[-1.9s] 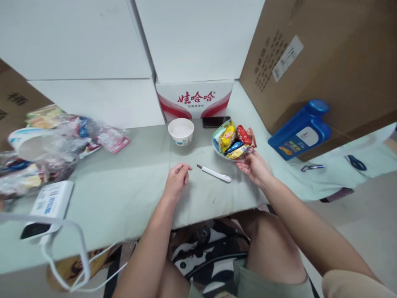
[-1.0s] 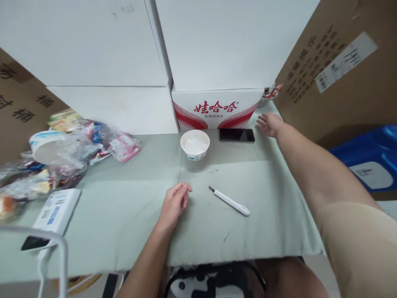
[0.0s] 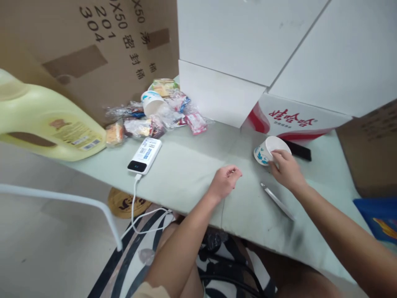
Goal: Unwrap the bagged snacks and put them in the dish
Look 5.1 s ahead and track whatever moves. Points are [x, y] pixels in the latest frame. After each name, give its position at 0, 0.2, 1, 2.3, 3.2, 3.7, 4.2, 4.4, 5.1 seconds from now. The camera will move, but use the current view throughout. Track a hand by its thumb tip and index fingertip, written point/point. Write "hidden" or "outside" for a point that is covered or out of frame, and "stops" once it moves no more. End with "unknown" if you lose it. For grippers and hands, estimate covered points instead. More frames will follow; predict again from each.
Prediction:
white paper cup with blue pattern: [270, 151] [313, 173] [351, 134] hidden hidden hidden hidden hidden hidden
white paper cup with blue pattern: [153, 103] [153, 103] [153, 103] [144, 79] [239, 151] stops
white square dish: hidden hidden hidden [90, 100] [90, 100] [140, 100] [129, 90] [111, 87] [198, 64]
wrapped green-edged cracker pack: [164, 86] [164, 86] [164, 86] [164, 86] [164, 86] [162, 93] [153, 81] [139, 71] [171, 96]
left hand: [240, 171]/[239, 178] [252, 174]/[249, 181] [261, 171]/[257, 178] [222, 188]/[225, 188] [236, 196]/[240, 194] unknown
right hand: [269, 161]/[264, 156] [314, 181]/[309, 174] [316, 184]/[316, 177] [154, 93]/[150, 78] [181, 119]/[177, 117] [153, 108]/[159, 107] [146, 102]/[151, 101] [135, 98]/[141, 98] [201, 84]/[192, 80]

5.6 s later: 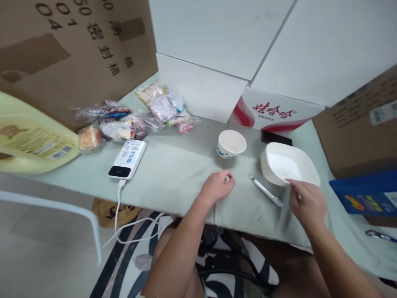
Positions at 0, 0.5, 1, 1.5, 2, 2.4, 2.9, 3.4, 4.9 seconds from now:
white square dish: [289, 166] [263, 155] stops
pink snack packets: [185, 126] [185, 126] [183, 124] [223, 135] [235, 179] [239, 189] [242, 194] [250, 190] [247, 191]
clear plastic wrap: [187, 124] [187, 124] [184, 123] [217, 133] [233, 177] [237, 191] [239, 187] [249, 184] [244, 193]
left hand: [232, 181]/[233, 184] [232, 171]/[233, 178] [207, 168]/[216, 175] [223, 167]/[225, 174] [243, 173]/[238, 168] [255, 190]/[249, 186] [256, 196]/[247, 193] [267, 211]/[254, 185] [266, 204]/[251, 181]
right hand: [289, 185]/[279, 176] [221, 149]/[216, 140] [179, 131]/[190, 113] [223, 148]/[234, 124] [252, 208]/[265, 181] [251, 215]/[250, 217] [253, 215]/[252, 213] [254, 201]/[260, 196] [260, 206]/[252, 194]

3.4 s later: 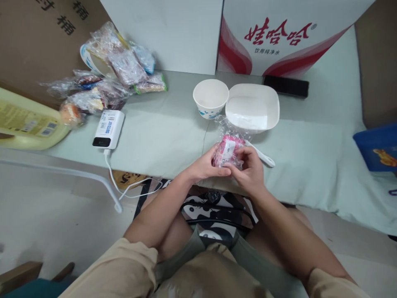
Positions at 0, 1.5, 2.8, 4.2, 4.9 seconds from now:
pink snack packets: [229, 152] [227, 153] [201, 127] [224, 149] [224, 147]
clear plastic wrap: [230, 147] [227, 156] [203, 128] [222, 150] [215, 156]
white utility knife: [261, 154] [261, 154] [252, 149] [266, 150] [266, 150]
left hand: [233, 171]/[233, 146] [239, 165]/[229, 142] [208, 137]/[191, 120] [215, 148]/[208, 135] [192, 133]/[189, 134]
right hand: [226, 162]/[234, 156] [233, 167]/[223, 155] [252, 155]/[246, 155] [236, 165]/[234, 150] [230, 185]/[223, 187]

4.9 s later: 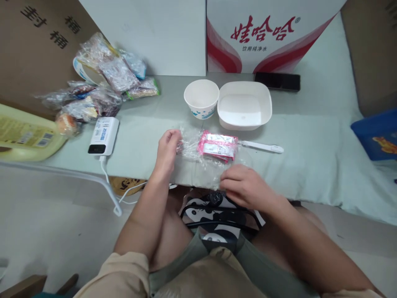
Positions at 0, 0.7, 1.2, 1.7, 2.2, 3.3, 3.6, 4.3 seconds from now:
pink snack packets: [218, 146] [229, 150] [261, 142] [236, 112] [236, 121] [241, 121] stops
clear plastic wrap: [210, 156] [211, 161] [207, 159] [200, 161] [200, 160] [205, 163] [207, 162] [237, 169]
left hand: [184, 134]/[182, 136] [207, 165]/[207, 153] [181, 150]/[171, 149] [176, 152]/[168, 151] [178, 150]/[168, 150] [170, 160]/[169, 143] [184, 156]/[178, 145] [200, 175]/[198, 166]
right hand: [225, 185]/[219, 187] [226, 163]/[224, 141] [252, 152]/[262, 140] [234, 115]/[231, 103] [232, 127]/[229, 110] [260, 172]/[254, 170] [237, 186]/[240, 173] [282, 158]/[280, 163]

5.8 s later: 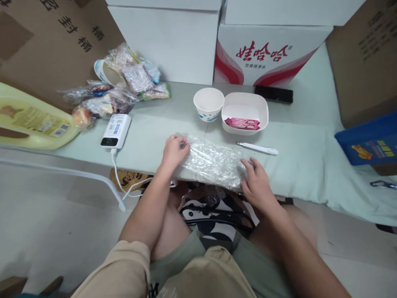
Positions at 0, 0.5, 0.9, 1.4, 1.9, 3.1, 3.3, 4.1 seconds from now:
clear plastic wrap: [213, 163] [209, 170] [212, 160] [215, 150] [217, 153] [222, 151] [219, 155] [224, 147]
left hand: [187, 146]/[187, 145] [199, 154]/[197, 152] [184, 128]/[186, 125] [205, 151]/[201, 132] [206, 152]/[203, 152] [209, 150]/[209, 143] [201, 142]/[204, 147] [224, 160]/[221, 140]
right hand: [244, 178]/[240, 162] [212, 168]/[208, 145] [216, 153]/[222, 156] [227, 155]/[238, 130] [231, 154]/[231, 155] [233, 150]/[231, 145] [246, 144]/[236, 155] [225, 159]/[228, 161]

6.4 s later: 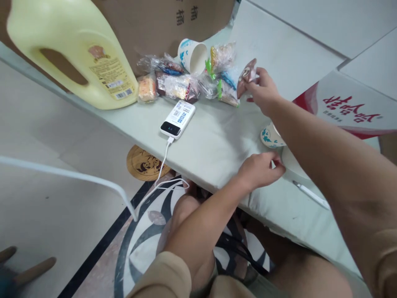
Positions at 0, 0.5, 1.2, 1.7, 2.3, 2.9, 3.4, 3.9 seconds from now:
white utility knife: [312, 195] [312, 193] [312, 189] [299, 180] [307, 186] [326, 194] stops
reddish-brown snack packet: [247, 77] [318, 176] [293, 162] [296, 170] [294, 177] [283, 179] [289, 174] [288, 176]
clear plastic wrap: [248, 75] [331, 176] [300, 163] [308, 172] [305, 180] [293, 180] [298, 175] [289, 189]
left hand: [282, 167]/[278, 169] [315, 187]/[300, 160] [297, 176]/[284, 145] [293, 183]/[296, 154] [295, 183]/[289, 159] [289, 168]/[280, 164] [266, 164]/[264, 144] [270, 170]/[257, 176]

